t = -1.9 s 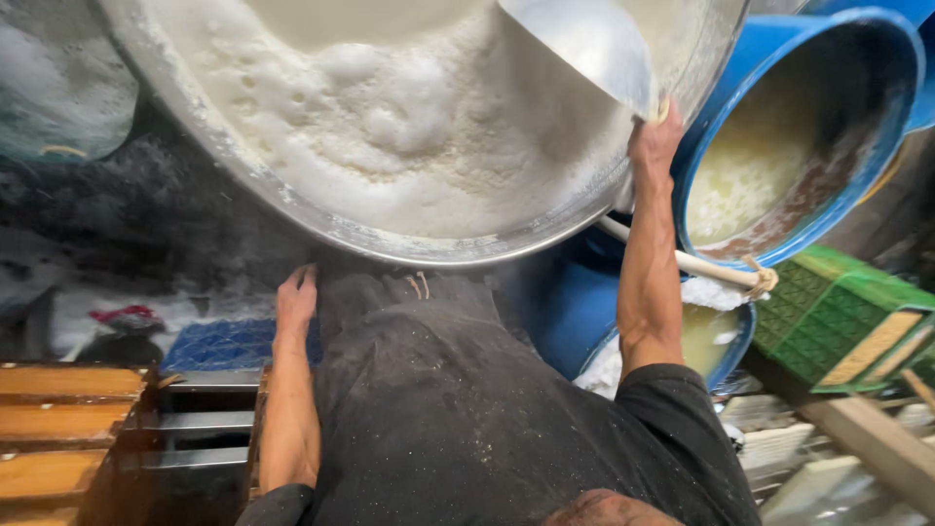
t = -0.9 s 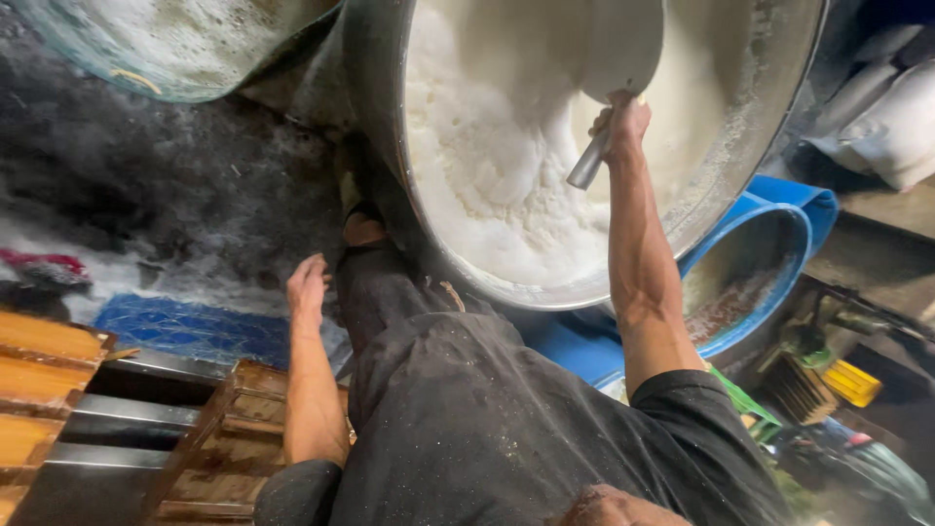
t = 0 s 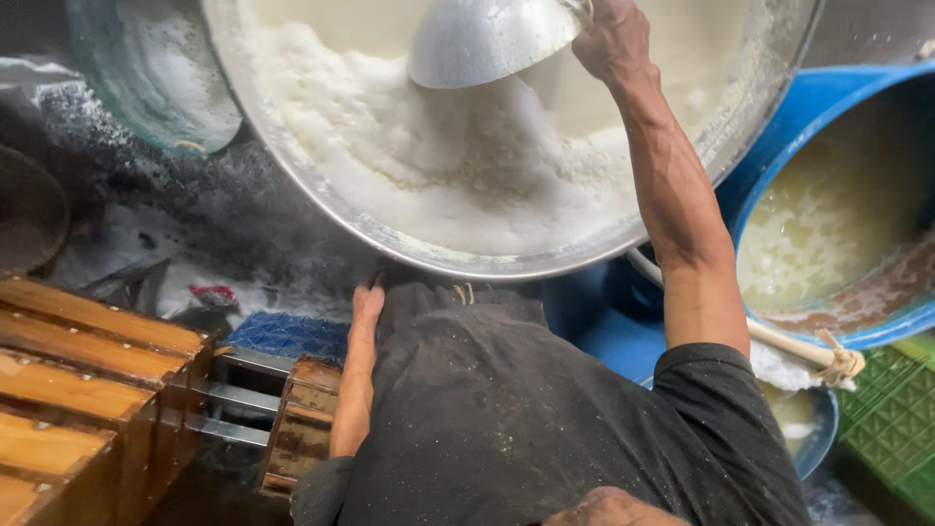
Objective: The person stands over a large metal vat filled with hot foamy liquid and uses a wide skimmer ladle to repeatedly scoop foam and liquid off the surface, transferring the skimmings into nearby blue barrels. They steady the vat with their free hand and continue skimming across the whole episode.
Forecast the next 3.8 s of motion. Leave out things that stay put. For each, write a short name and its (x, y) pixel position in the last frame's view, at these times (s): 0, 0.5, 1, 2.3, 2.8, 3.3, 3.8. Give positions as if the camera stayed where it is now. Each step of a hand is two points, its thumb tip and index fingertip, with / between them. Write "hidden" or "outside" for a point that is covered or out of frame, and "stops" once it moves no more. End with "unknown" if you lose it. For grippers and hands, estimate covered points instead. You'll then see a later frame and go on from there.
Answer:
wide metal skimmer ladle: (489, 35) (595, 87) (636, 93) outside (502, 43) (595, 90) (639, 94)
left hand: (385, 266)/(382, 261) (379, 266)/(373, 258) (352, 250)/(354, 246) (349, 256)/(355, 250) (386, 259)/(383, 253) (388, 252)/(383, 247) (353, 241)/(353, 239)
right hand: (592, 20)/outside (691, 97)/(696, 80) (666, 180)/(662, 179) outside (601, 32)/(592, 6) (694, 111)/(699, 97) (660, 179)/(660, 180)

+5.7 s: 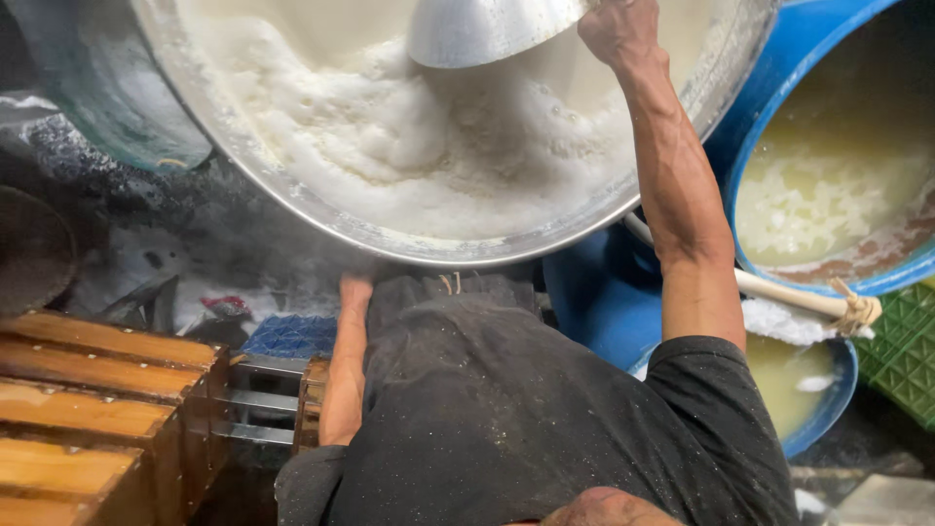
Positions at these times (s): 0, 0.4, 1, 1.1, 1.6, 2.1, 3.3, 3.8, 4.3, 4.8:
wide metal skimmer ladle: (489, 26) (535, 35) (602, 47) (586, 23) outside outside (589, 36) (588, 27) outside outside
left hand: (376, 257)/(374, 244) (370, 244)/(371, 241) (322, 226)/(324, 221) (312, 225)/(314, 220) (290, 233)/(298, 227) (303, 234)/(308, 227) (364, 231)/(357, 228) (319, 220)/(319, 216) (281, 225)/(288, 220) (295, 232)/(302, 225)

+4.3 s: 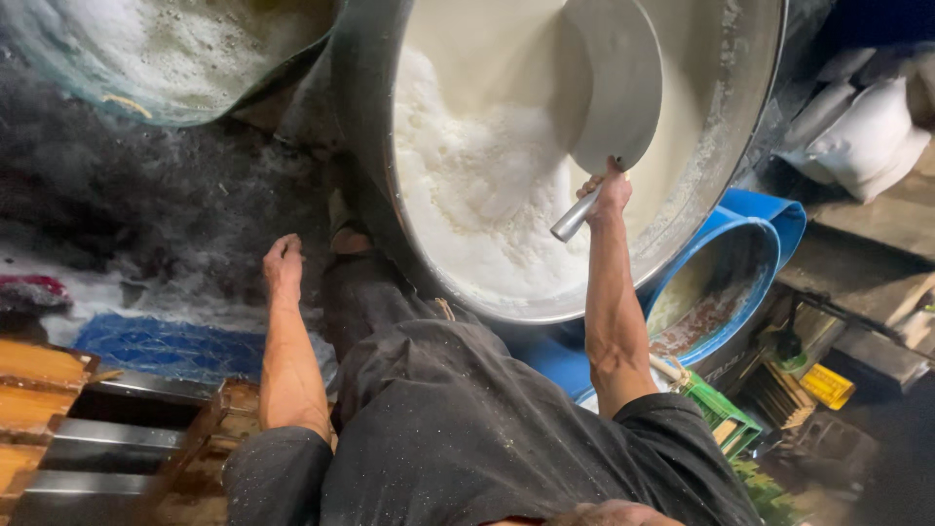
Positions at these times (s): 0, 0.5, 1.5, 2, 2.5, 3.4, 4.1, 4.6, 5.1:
wide metal skimmer ladle: (614, 85) (561, 55) (595, 134) (607, 167) (606, 57) (522, 94) (588, 193) (624, 247) (622, 176)
left hand: (297, 234)/(297, 229) (312, 246)/(313, 239) (384, 250)/(367, 240) (359, 227)/(352, 219) (265, 202)/(267, 197) (322, 235)/(317, 227) (375, 271)/(368, 257) (365, 249)/(361, 243) (308, 225)/(309, 217)
right hand: (612, 155)/(610, 167) (580, 89)/(578, 89) (631, 165)/(638, 158) (631, 176)/(628, 183) (597, 104)/(594, 114) (580, 122)/(590, 106) unknown

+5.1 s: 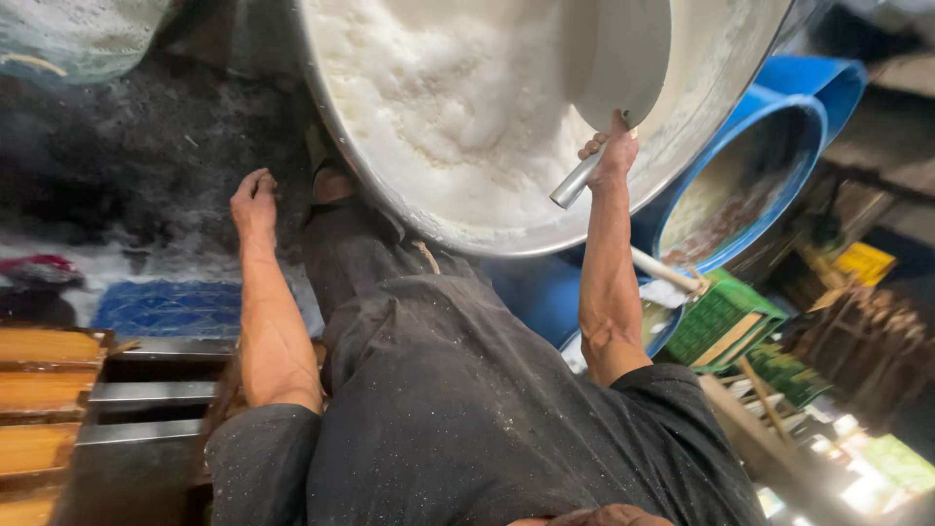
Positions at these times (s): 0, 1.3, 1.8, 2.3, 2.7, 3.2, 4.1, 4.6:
wide metal skimmer ladle: (622, 61) (493, 41) (547, 76) (592, 105) (626, 127) (634, 1) (576, 69) (548, 101)
left hand: (269, 169)/(270, 159) (324, 216)/(321, 207) (362, 213)/(351, 203) (368, 186)/(355, 174) (300, 162)/(301, 157) (248, 173)/(250, 164) (334, 234)/(330, 224) (357, 233)/(351, 222)
right hand: (618, 110)/(616, 122) (589, 52)/(587, 40) unknown

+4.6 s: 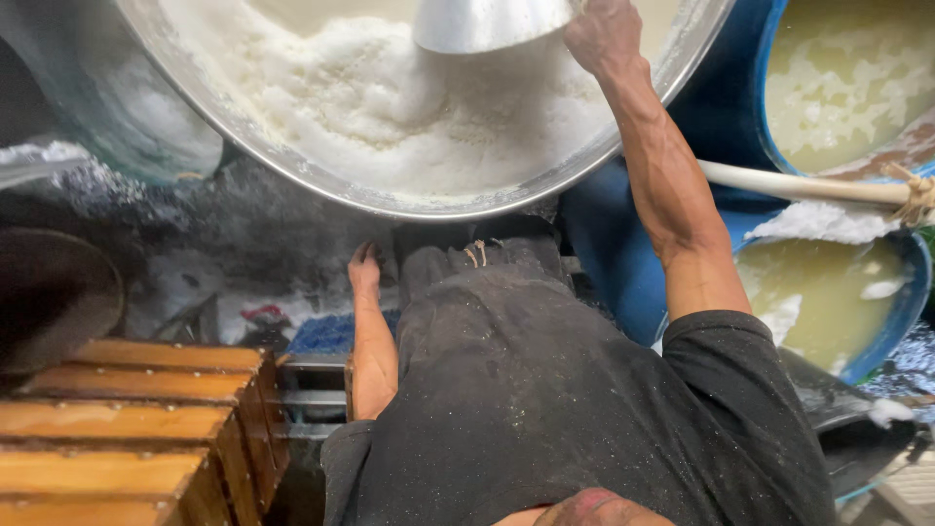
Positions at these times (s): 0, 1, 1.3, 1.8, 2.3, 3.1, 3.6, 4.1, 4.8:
wide metal skimmer ladle: (489, 22) (854, 206) outside outside (807, 14) (884, 20) (700, 20) (458, 35) (445, 42)
left hand: (374, 236)/(374, 229) (528, 224)/(536, 205) (688, 111)/(675, 54) (670, 56)/(660, 14) (660, 58)/(650, 20) outside (314, 123)/(276, 133) (286, 110)/(254, 132) (285, 128)/(259, 145)
right hand: (586, 15)/outside (692, 242)/(689, 254) (863, 178)/(850, 196) (819, 111)/(820, 113) (736, 77)/(745, 87) (808, 149)/(822, 153) (681, 160)/(694, 160) (506, 159)/(512, 156) (474, 116)/(478, 112)

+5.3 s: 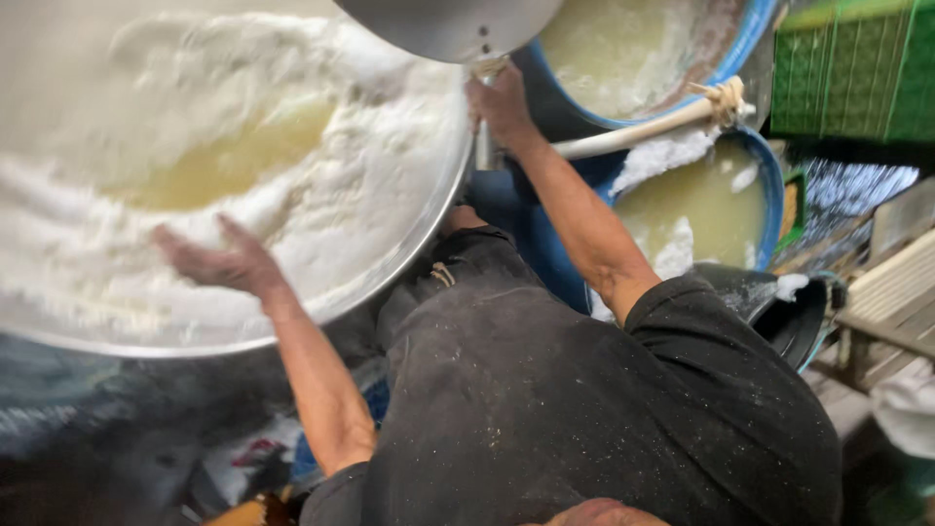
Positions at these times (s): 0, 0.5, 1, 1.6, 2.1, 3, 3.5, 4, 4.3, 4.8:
wide metal skimmer ladle: (450, 22) outside outside outside outside (268, 122) (272, 103) (398, 35) (586, 26) (687, 2)
left hand: (218, 207)/(158, 221) (487, 19)/outside (462, 50)/(423, 26) (480, 15)/outside (380, 42)/(335, 36) (165, 266)/(143, 301) unknown
right hand: (463, 77)/(467, 76) (650, 17)/(660, 19) (538, 31)/(552, 35) (590, 67)/(606, 70) (579, 125)/(596, 124) (374, 210)/(378, 203) (351, 175)/(355, 168) (385, 92)/(388, 80) (565, 28)/(569, 30) (629, 19)/(632, 23)

